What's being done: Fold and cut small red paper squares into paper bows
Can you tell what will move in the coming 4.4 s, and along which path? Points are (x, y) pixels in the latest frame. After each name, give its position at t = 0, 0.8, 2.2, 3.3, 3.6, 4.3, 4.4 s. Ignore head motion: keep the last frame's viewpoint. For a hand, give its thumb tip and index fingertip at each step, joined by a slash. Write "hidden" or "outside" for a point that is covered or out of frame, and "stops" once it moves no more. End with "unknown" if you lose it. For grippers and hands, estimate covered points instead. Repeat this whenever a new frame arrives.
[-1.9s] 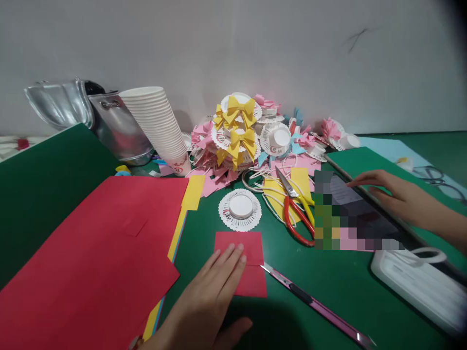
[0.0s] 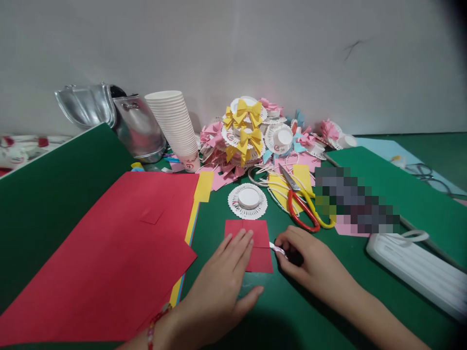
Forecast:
pink and black craft knife: (301, 262) (298, 260) (299, 266) (299, 264) (300, 266) (298, 268) (297, 271)
left hand: (256, 286)/(256, 243) (260, 290)/(258, 245) (263, 296)/(261, 247) (272, 315)/(260, 248) (272, 314)/(262, 248) (270, 307)/(262, 250) (269, 308)/(261, 249)
right hand: (283, 254)/(278, 256) (284, 254)/(281, 258) (281, 259)/(278, 263) (278, 254)/(277, 261) (277, 258)/(278, 265) stops

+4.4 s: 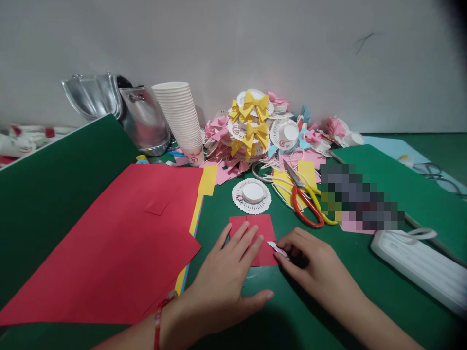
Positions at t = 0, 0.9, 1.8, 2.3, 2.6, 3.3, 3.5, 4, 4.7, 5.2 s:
pink and black craft knife: (301, 262) (303, 252) (302, 256) (302, 260) (301, 260) (302, 261) (302, 258) (309, 246) (309, 245) (317, 242)
right hand: (279, 251)/(279, 256) (284, 246)/(282, 254) (282, 249)/(277, 255) (280, 251)/(275, 258) (281, 251)/(274, 259) (282, 254)/(276, 260) (283, 252)/(279, 259) (290, 241)/(288, 246) (293, 238)/(288, 238) (299, 231)/(294, 230)

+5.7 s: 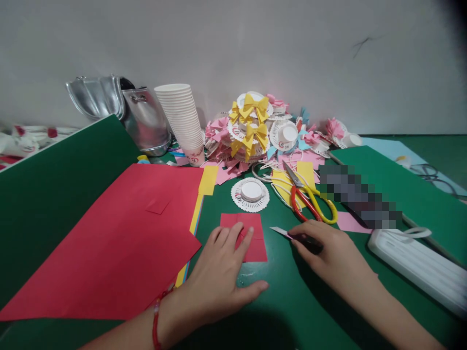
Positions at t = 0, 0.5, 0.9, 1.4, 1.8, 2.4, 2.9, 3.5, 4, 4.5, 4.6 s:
folded red paper square: (243, 237) (248, 241) (248, 241) (253, 247) (256, 245) (248, 240) (250, 241) (250, 236) (250, 239) (246, 232) (242, 230)
pink and black craft knife: (310, 244) (306, 241) (306, 247) (308, 237) (307, 235) (307, 244) (309, 248) (307, 246) (309, 246) (306, 245) (305, 241)
left hand: (264, 286)/(253, 234) (272, 297)/(258, 234) (263, 283)/(258, 235) (263, 288)/(267, 256) (266, 298)/(271, 255) (263, 277)/(254, 246) (244, 265)/(255, 252) (234, 231)/(240, 227) (233, 229)/(236, 232) (225, 230)/(232, 234) (223, 237)/(232, 240)
right hand: (295, 240)/(289, 239) (289, 237)/(280, 237) (288, 241)/(277, 241) (296, 231)/(288, 229) (297, 228)/(289, 229) (290, 239)/(285, 240) (292, 242)/(285, 243) (290, 241)/(284, 241) (289, 240)/(284, 240) (291, 241)/(280, 236) (292, 239)/(279, 231)

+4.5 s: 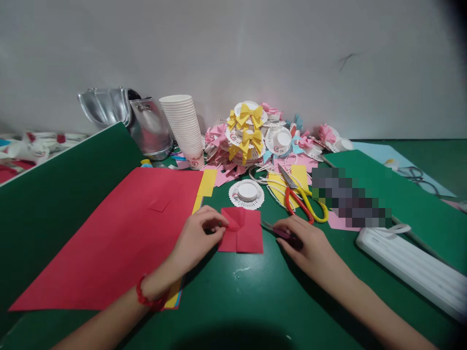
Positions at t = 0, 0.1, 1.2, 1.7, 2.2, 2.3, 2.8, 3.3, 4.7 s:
folded red paper square: (242, 229) (238, 227) (243, 235) (239, 237) (236, 237) (234, 238) stops
pink and black craft knife: (296, 241) (295, 237) (295, 232) (295, 235) (304, 254) (301, 257) (291, 258) (288, 262) (289, 251)
left hand: (222, 228)/(229, 231) (220, 234)/(229, 237) (247, 272)/(253, 251) (249, 260)/(253, 258) (245, 251)/(251, 254) (244, 251)/(251, 254) (251, 258)/(254, 258) (250, 270)/(254, 256) (250, 273)/(256, 253)
right hand: (283, 238)/(273, 233) (284, 236)/(272, 229) (283, 230)/(272, 223) (283, 233)/(276, 226) (285, 255)/(280, 255) (283, 259)/(279, 260) (275, 257)/(269, 258) (271, 255)/(263, 257) (274, 250)/(265, 251)

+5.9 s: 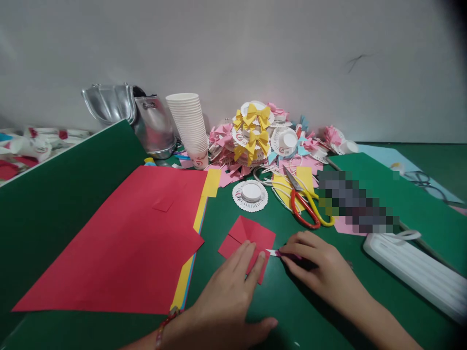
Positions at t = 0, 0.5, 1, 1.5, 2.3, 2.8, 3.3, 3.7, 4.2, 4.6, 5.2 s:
folded red paper square: (247, 246) (248, 246) (247, 246) (247, 246) (252, 245) (264, 257) (254, 251) (252, 250) (246, 253) (245, 237) (245, 241)
pink and black craft knife: (304, 259) (303, 258) (298, 252) (294, 241) (309, 234) (303, 248) (306, 254) (302, 242) (301, 245) (312, 261) (303, 271)
left hand: (269, 326)/(265, 255) (267, 327)/(265, 257) (266, 327)/(264, 257) (266, 330)/(265, 258) (262, 288)/(266, 266) (250, 289)/(260, 291) (252, 291)/(249, 274) (261, 307)/(270, 264) (259, 286)/(261, 263) (251, 256)/(256, 262) (259, 264)/(263, 263)
right hand: (288, 256)/(278, 258) (285, 254)/(276, 255) (280, 250)/(271, 252) (278, 245)/(269, 245) (294, 237)/(284, 236) (289, 244)/(275, 230) (292, 252)/(278, 256) (292, 239)/(279, 231) (291, 244)/(274, 236) (298, 261)/(288, 259) (289, 270)/(282, 273)

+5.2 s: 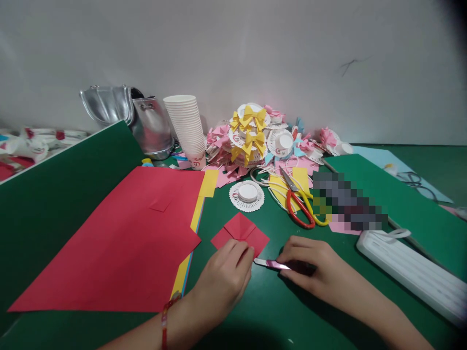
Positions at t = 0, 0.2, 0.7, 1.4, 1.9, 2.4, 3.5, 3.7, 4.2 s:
pink and black craft knife: (297, 269) (296, 269) (292, 272) (293, 272) (297, 267) (294, 263) (286, 243) (285, 240) (303, 240)
left hand: (254, 263)/(258, 262) (254, 263)/(257, 260) (254, 273)/(256, 256) (254, 273)/(257, 256) (255, 273)/(259, 256) (253, 272)/(258, 254) (252, 273)/(258, 256) (253, 274)/(258, 256) (232, 245)/(241, 233)
right hand: (283, 269)/(277, 271) (282, 269)/(279, 273) (273, 264)/(268, 268) (279, 264)/(273, 270) (281, 261)/(273, 265) (276, 257)/(269, 259) (270, 243)/(262, 242) (269, 241)/(262, 241) (269, 254)/(262, 237)

